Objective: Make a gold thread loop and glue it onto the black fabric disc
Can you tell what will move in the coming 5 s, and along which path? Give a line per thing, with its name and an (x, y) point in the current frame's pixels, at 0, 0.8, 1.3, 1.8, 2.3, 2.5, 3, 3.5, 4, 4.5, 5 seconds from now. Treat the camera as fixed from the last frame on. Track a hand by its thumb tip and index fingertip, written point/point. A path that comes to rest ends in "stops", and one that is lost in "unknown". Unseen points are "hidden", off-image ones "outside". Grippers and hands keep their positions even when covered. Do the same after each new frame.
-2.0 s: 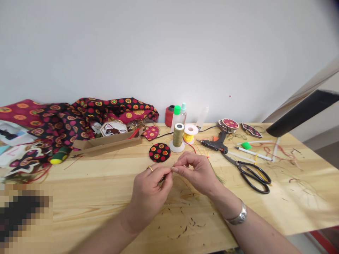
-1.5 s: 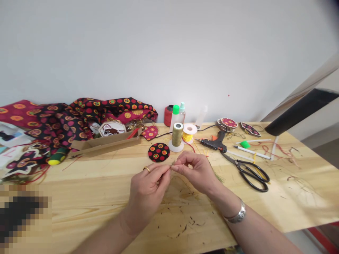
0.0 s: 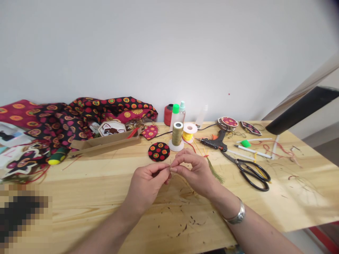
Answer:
left hand: (169, 170)/(175, 173) (169, 171)/(174, 173) (166, 170)/(171, 173) (166, 170)/(170, 172) (167, 169)/(169, 172) (167, 169)/(169, 173) (166, 169)/(171, 166) (167, 169)/(171, 167) (168, 168)/(171, 167) (171, 171)/(175, 172) (168, 170)/(171, 174)
right hand: (172, 168)/(172, 169) (172, 167)/(171, 167) (174, 165)/(173, 168) (174, 164)/(172, 168) (176, 170)/(174, 173) (176, 169)/(175, 173) (176, 165)/(174, 172) (176, 163)/(173, 168) (172, 167)/(168, 169) (169, 171)/(169, 157) (172, 166)/(170, 165)

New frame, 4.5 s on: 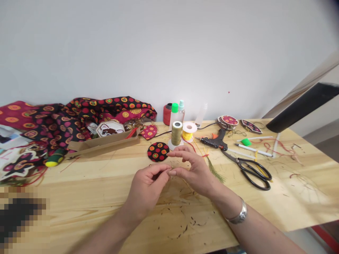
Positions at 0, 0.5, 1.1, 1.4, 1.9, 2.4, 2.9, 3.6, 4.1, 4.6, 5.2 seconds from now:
thin gold thread bundle: (171, 169) (168, 168) (168, 166) (168, 165) (168, 164) (169, 164) (170, 164) (169, 165) (168, 163) (171, 166) (170, 167)
left hand: (170, 171)/(174, 172) (168, 171)/(171, 175) (164, 170)/(169, 171) (163, 169)/(167, 170) (163, 169)/(167, 168) (164, 169)/(168, 168) (165, 170)/(169, 169) (165, 170)/(169, 170) (165, 163)/(165, 168) (168, 165)/(169, 171) (170, 168)/(170, 177)
right hand: (169, 171)/(168, 157) (171, 167)/(169, 166) (173, 166)/(170, 168) (172, 166)/(171, 169) (172, 165)/(172, 169) (172, 166)/(172, 169) (173, 166)/(176, 166) (172, 166)/(174, 166) (176, 158)/(175, 156) (171, 170)/(166, 161) (172, 167)/(170, 166)

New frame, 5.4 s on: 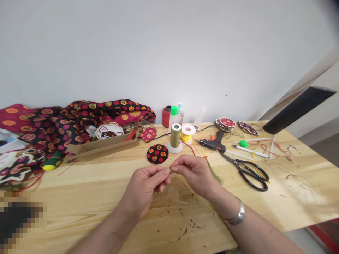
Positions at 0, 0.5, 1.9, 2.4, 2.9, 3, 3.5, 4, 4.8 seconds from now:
left hand: (171, 170)/(170, 181) (169, 170)/(173, 173) (171, 175)/(171, 174) (171, 172)/(173, 169) (171, 172)/(172, 170) (171, 171)/(172, 170) (168, 169)/(168, 169) (167, 168)/(167, 168) (170, 170)/(171, 170)
right hand: (173, 168)/(171, 170) (174, 167)/(171, 170) (172, 168)/(170, 170) (173, 167)/(168, 170) (172, 167)/(168, 170) (172, 167)/(168, 170) (171, 167)/(167, 168) (172, 167)/(169, 162) (173, 168)/(168, 170)

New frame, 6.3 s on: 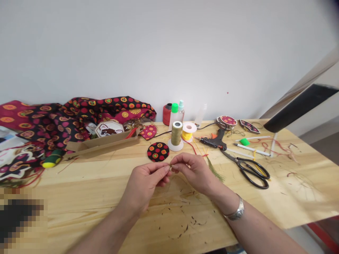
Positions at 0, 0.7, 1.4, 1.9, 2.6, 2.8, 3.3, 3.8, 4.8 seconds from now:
left hand: (172, 167)/(173, 167) (172, 168)/(172, 164) (171, 169)/(171, 166) (174, 173)/(176, 171) (176, 176)/(178, 178) (177, 176)/(178, 180) (170, 168)/(171, 168) (176, 176)/(178, 177) (171, 172)/(175, 173)
right hand: (176, 166)/(170, 168) (176, 164)/(172, 167) (179, 154)/(176, 161) (177, 164)/(179, 167) (172, 171)/(174, 173) (172, 172)/(174, 173) (175, 170)/(171, 168) (171, 177)/(167, 166) (171, 168)/(175, 170)

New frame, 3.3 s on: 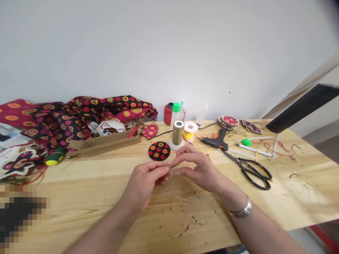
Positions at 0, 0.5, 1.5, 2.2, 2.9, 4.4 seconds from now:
left hand: (171, 168)/(172, 167) (177, 175)/(178, 176) (172, 172)/(176, 172) (170, 177)/(179, 174) (168, 170)/(174, 172) (176, 170)/(177, 171)
right hand: (176, 170)/(172, 168) (172, 177)/(168, 165) (172, 167)/(176, 169) (174, 170)/(180, 173) (173, 168)/(177, 171) (171, 170)/(169, 159)

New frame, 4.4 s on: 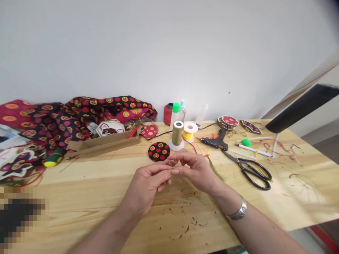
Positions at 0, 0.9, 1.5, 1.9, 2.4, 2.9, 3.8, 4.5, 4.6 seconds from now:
left hand: (176, 171)/(178, 171) (171, 171)/(175, 177) (168, 173)/(175, 173) (169, 170)/(174, 172) (169, 170)/(174, 171) (170, 168)/(173, 170) (173, 170)/(175, 170) stops
right hand: (171, 171)/(169, 160) (173, 166)/(175, 169) (174, 166)/(174, 171) (174, 165)/(171, 166) (177, 165)/(173, 169) (180, 159)/(175, 161) (172, 169)/(172, 172) (173, 168)/(173, 167) (172, 167)/(174, 168)

